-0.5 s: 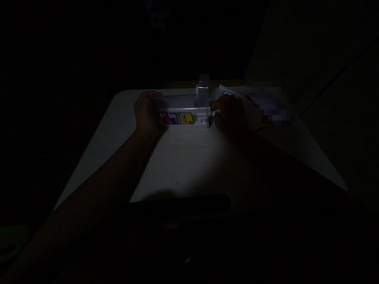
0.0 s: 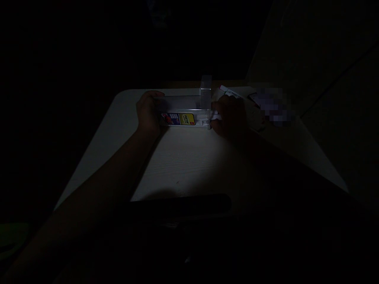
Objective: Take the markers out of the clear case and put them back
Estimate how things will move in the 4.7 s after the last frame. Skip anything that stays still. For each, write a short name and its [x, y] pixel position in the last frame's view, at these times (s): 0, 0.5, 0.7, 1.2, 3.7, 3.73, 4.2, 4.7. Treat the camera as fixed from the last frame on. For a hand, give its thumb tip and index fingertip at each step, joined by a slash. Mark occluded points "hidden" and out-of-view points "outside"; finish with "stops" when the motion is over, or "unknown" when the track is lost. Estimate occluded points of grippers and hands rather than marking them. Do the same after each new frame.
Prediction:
white marker: [197, 114] [202, 114] [199, 114] [211, 111] hidden hidden hidden hidden
right hand: [213, 119]/[208, 109] [220, 114]/[214, 111] [219, 116]/[211, 113] [222, 114]/[217, 109] [211, 121]/[207, 117] [211, 121]/[207, 117] [211, 119]/[207, 117] [213, 117]/[208, 117]

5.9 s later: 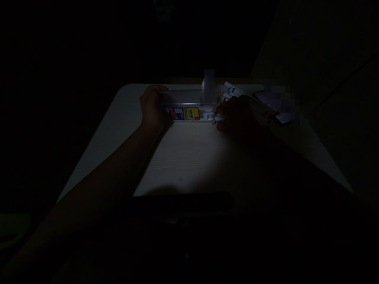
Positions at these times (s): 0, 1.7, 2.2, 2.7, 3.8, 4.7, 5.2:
white marker: [203, 115] [223, 102] [240, 100] [240, 104] hidden hidden hidden
right hand: [218, 120]/[215, 113] [236, 109]/[230, 101] [244, 106]/[249, 96] [231, 107]/[232, 99] [216, 117]/[205, 109] [215, 117]/[207, 111] [215, 117]/[211, 117]

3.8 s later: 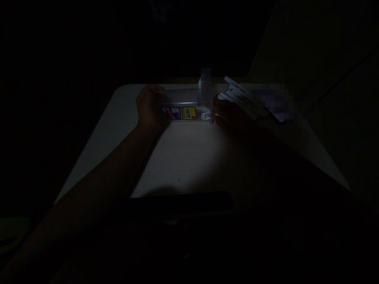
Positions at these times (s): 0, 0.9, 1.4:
right hand: [214, 117]/[203, 109] [213, 117]/[205, 110] [213, 117]/[209, 117]

